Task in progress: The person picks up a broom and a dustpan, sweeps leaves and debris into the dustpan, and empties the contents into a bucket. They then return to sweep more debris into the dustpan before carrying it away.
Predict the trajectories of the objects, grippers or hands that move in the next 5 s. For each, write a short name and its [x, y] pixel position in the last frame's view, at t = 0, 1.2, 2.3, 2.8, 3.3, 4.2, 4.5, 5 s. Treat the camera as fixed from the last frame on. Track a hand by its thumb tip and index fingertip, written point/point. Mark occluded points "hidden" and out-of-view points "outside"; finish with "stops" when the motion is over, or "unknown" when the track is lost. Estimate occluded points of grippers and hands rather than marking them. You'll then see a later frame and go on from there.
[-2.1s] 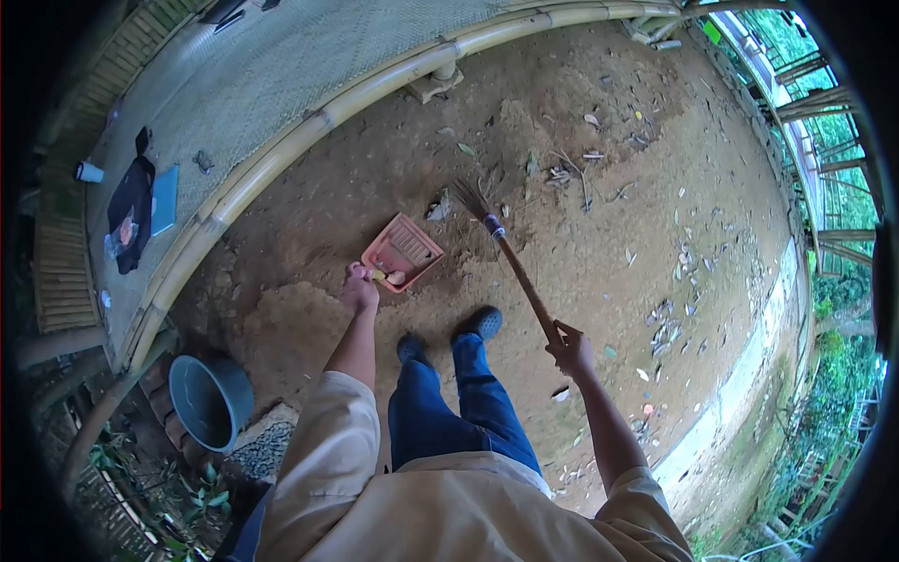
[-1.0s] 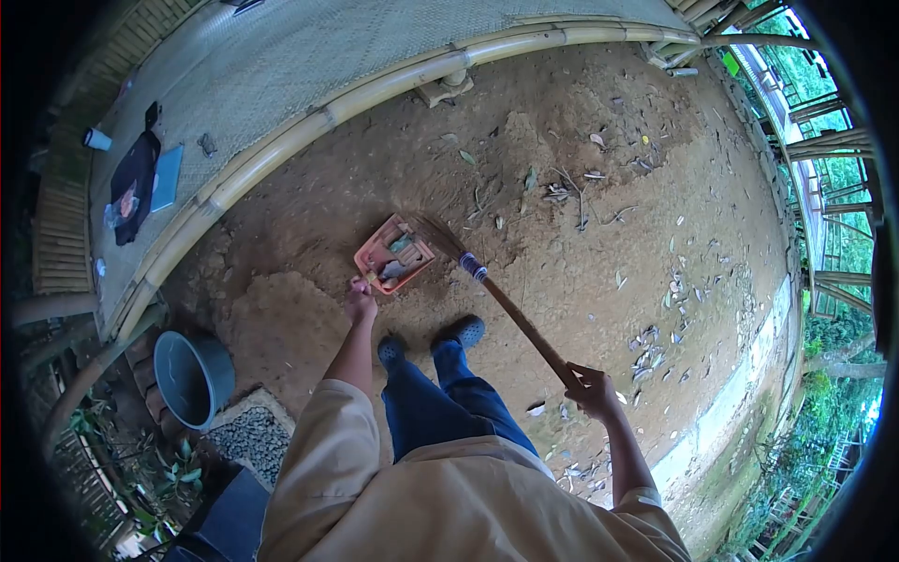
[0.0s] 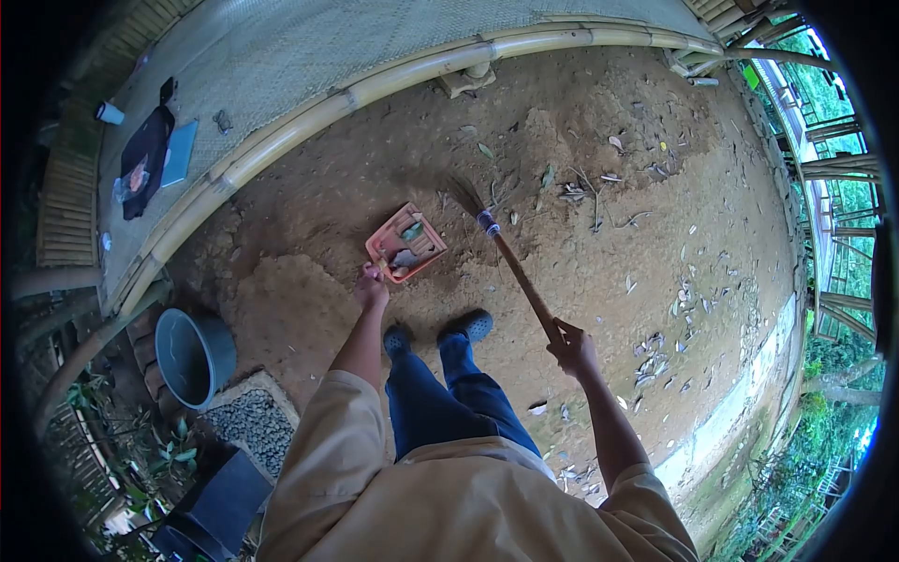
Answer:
stick broom with wooden handle: [503, 247] [534, 276] [540, 295] [563, 296] [581, 289] [552, 323] [579, 295] [556, 316]
orange long-handled dustpan: [405, 244] [435, 238] [477, 225] [473, 236] [481, 243] [483, 245] [497, 243] [490, 245]
bunch of dry leaves and twigs: [406, 251] [430, 249] [469, 236] [466, 246] [474, 250] [475, 253] [487, 249] [487, 250]
left hand: [378, 269]/[368, 263] [411, 250]/[397, 241] [440, 234]/[430, 224] [436, 245]/[427, 233] [450, 252]/[442, 239] [451, 250]/[445, 236] [470, 248]/[463, 233] [474, 251]/[466, 238]
right hand: [550, 348]/[556, 320] [585, 401]/[594, 372] [596, 410]/[599, 384] [594, 419]/[601, 394] [580, 391]/[593, 371] [564, 442]/[575, 418] [575, 404]/[590, 382] [585, 419]/[594, 394]

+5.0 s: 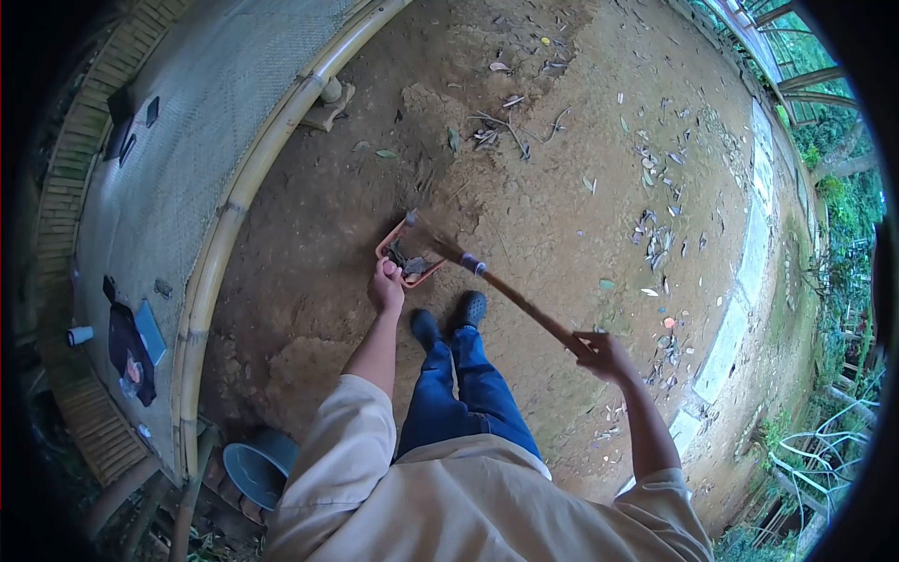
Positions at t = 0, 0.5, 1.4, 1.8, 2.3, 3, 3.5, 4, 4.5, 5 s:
stick broom with wooden handle: [497, 284] [500, 278] [468, 225] [460, 159] [444, 121] [435, 102] [413, 107] [442, 116] [476, 96] [458, 69]
orange long-handled dustpan: [410, 253] [408, 265] [348, 245] [363, 201] [364, 166] [352, 152] [346, 154] [355, 151] [372, 141] [377, 106]
bunch of dry leaves and twigs: [407, 261] [402, 280] [345, 260] [360, 215] [360, 179] [351, 163] [346, 166] [353, 163] [367, 151] [372, 115]
left hand: [399, 268]/[387, 260] [378, 284]/[365, 277] [321, 269]/[308, 262] [331, 226]/[318, 219] [344, 192]/[331, 189] [327, 181]/[314, 182] [333, 185]/[322, 186] [332, 188]/[320, 189] [341, 161]/[327, 157] [346, 125]/[334, 121]
right hand: [578, 362]/[576, 333] [586, 378]/[585, 346] [540, 327]/[545, 297] [527, 232]/[528, 211] [519, 162]/[515, 150] [519, 146]/[515, 132] [487, 139]/[483, 126] [550, 163]/[542, 148] [553, 163]/[553, 148] [515, 123]/[518, 113]

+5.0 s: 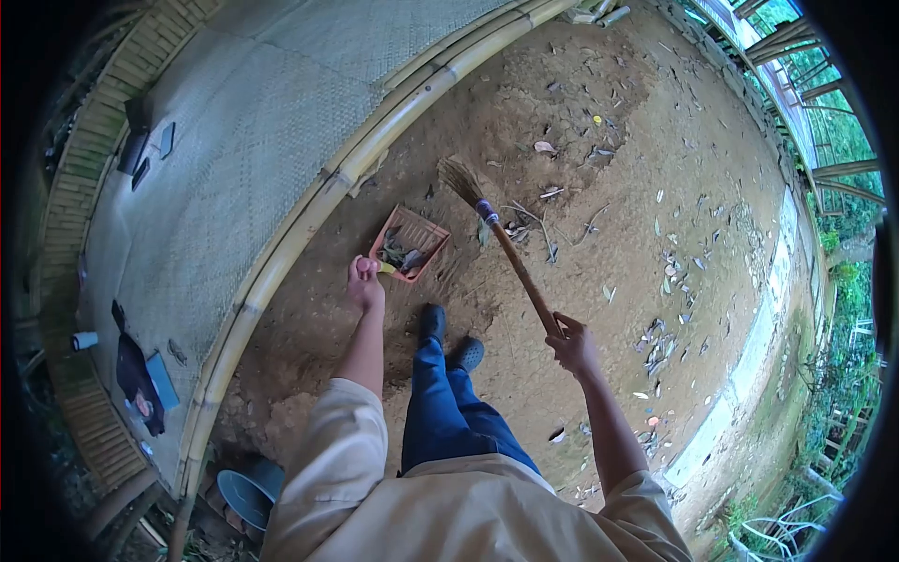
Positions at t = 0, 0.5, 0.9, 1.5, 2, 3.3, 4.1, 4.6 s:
stick broom with wooden handle: [506, 243] [475, 249] [506, 270] [552, 299] [520, 311] [492, 312] [554, 320] [585, 314]
orange long-handled dustpan: [409, 244] [402, 222] [409, 221] [444, 240] [444, 244] [440, 251] [474, 241] [491, 252]
bunch of dry leaves and twigs: [402, 256] [397, 233] [402, 232] [433, 247] [435, 251] [431, 260] [467, 248] [484, 258]
left hand: [373, 264]/[360, 255] [384, 235]/[373, 228] [391, 247]/[382, 239] [417, 259]/[410, 249] [417, 254]/[409, 243] [409, 262]/[402, 254] [436, 262]/[430, 251] [459, 259]/[454, 247]
right hand: [549, 339]/[556, 315] [539, 334]/[542, 311] [555, 389]/[562, 365] [566, 414]/[579, 392] [558, 421]/[563, 401] [537, 412]/[543, 387] [560, 441]/[571, 420] [570, 409]/[583, 393]

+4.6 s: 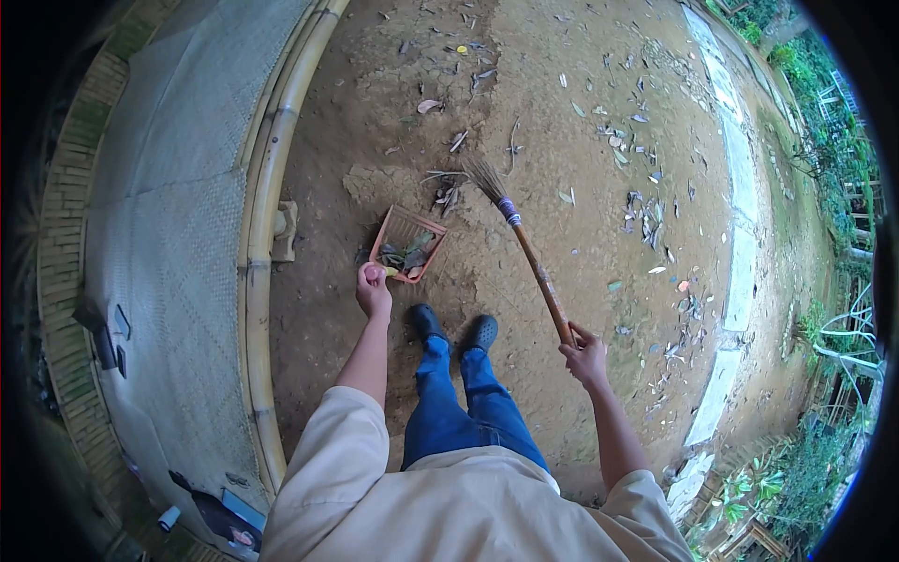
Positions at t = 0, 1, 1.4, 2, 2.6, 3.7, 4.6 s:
stick broom with wooden handle: [527, 247] [531, 274] [549, 266] [506, 290] [499, 246] [500, 279] [487, 311]
orange long-handled dustpan: [407, 244] [410, 241] [409, 241] [405, 241] [408, 246] [394, 255] [388, 268]
bunch of dry leaves and twigs: [405, 254] [406, 250] [405, 249] [404, 247] [407, 249] [391, 255] [386, 270]
left hand: [383, 270]/[373, 262] [387, 270]/[377, 262] [386, 271]/[376, 263] [383, 272]/[373, 264] [382, 278]/[368, 271] [363, 300]/[352, 291] [359, 307]/[348, 301]
right hand: [563, 347]/[571, 323] [590, 383]/[593, 357] [584, 370]/[591, 346] [583, 402]/[583, 377] [558, 345]/[562, 318] [576, 382]/[578, 356] [579, 407]/[577, 380]

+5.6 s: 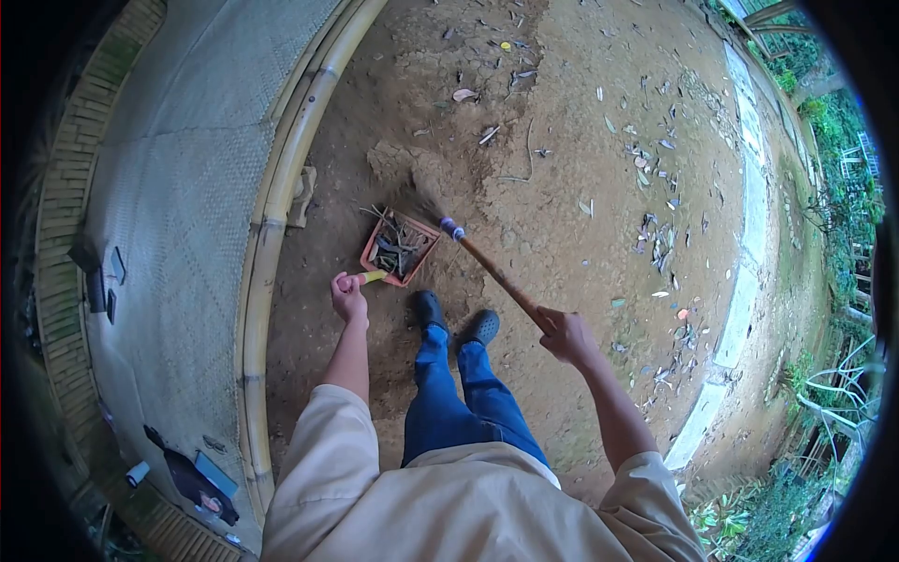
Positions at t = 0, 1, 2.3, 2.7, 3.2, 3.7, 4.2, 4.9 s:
stick broom with wooden handle: [478, 254] [505, 302] [572, 536] outside outside outside outside outside
orange long-handled dustpan: [399, 249] [407, 228] [604, 411] [596, 499] outside outside outside outside
bunch of dry leaves and twigs: [396, 249] [403, 234] [569, 294] [587, 397] [571, 494] [502, 553] outside outside
left hand: [356, 277]/[345, 273] [358, 261]/[348, 256] [573, 389]/[574, 370] [602, 477]/[612, 467] [603, 548]/[611, 544] outside outside outside
right hand: [546, 339]/[543, 312] [602, 428]/[603, 397] outside outside outside outside outside outside

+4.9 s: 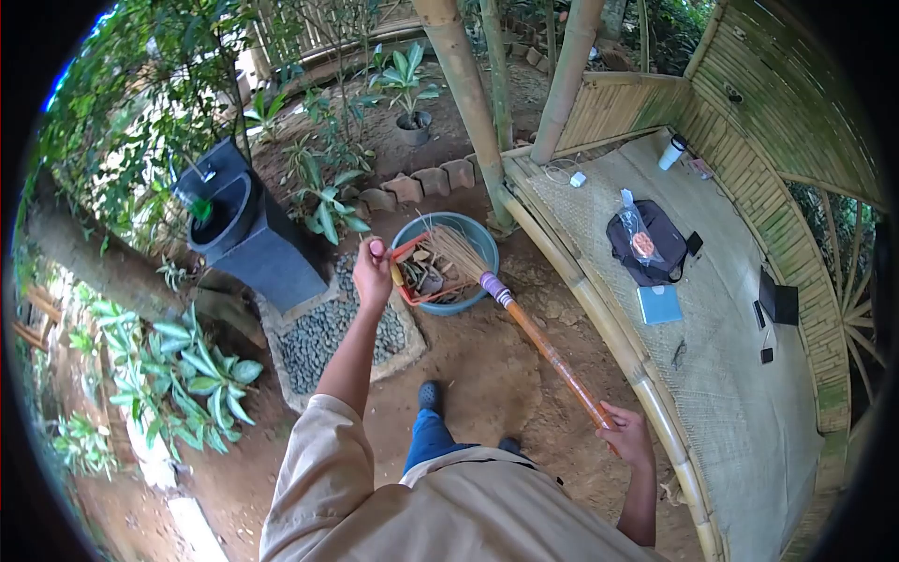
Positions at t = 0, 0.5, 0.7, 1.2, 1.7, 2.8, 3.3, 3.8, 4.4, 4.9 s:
stick broom with wooden handle: [520, 318] [462, 287] [459, 281] [470, 291] [462, 326] [443, 324] [484, 364] [476, 482] outside outside
orange long-handled dustpan: [433, 267] [400, 244] [398, 240] [391, 214] [396, 219] [401, 205] [431, 243] [490, 374] outside outside
left hand: [388, 252]/[378, 244] [390, 216]/[382, 206] [394, 208]/[386, 198] [414, 207]/[413, 199] [402, 230]/[408, 222] [397, 213]/[399, 205] [417, 219]/[414, 204] [468, 340]/[473, 322] [460, 537]/[473, 530] outside
right hand: [598, 433]/[603, 402] [514, 412]/[530, 384] [501, 411]/[519, 384] [492, 436]/[514, 412] [467, 471]/[491, 449] [420, 444]/[446, 432] [422, 470]/[451, 466] [383, 521]/[406, 530] outside outside

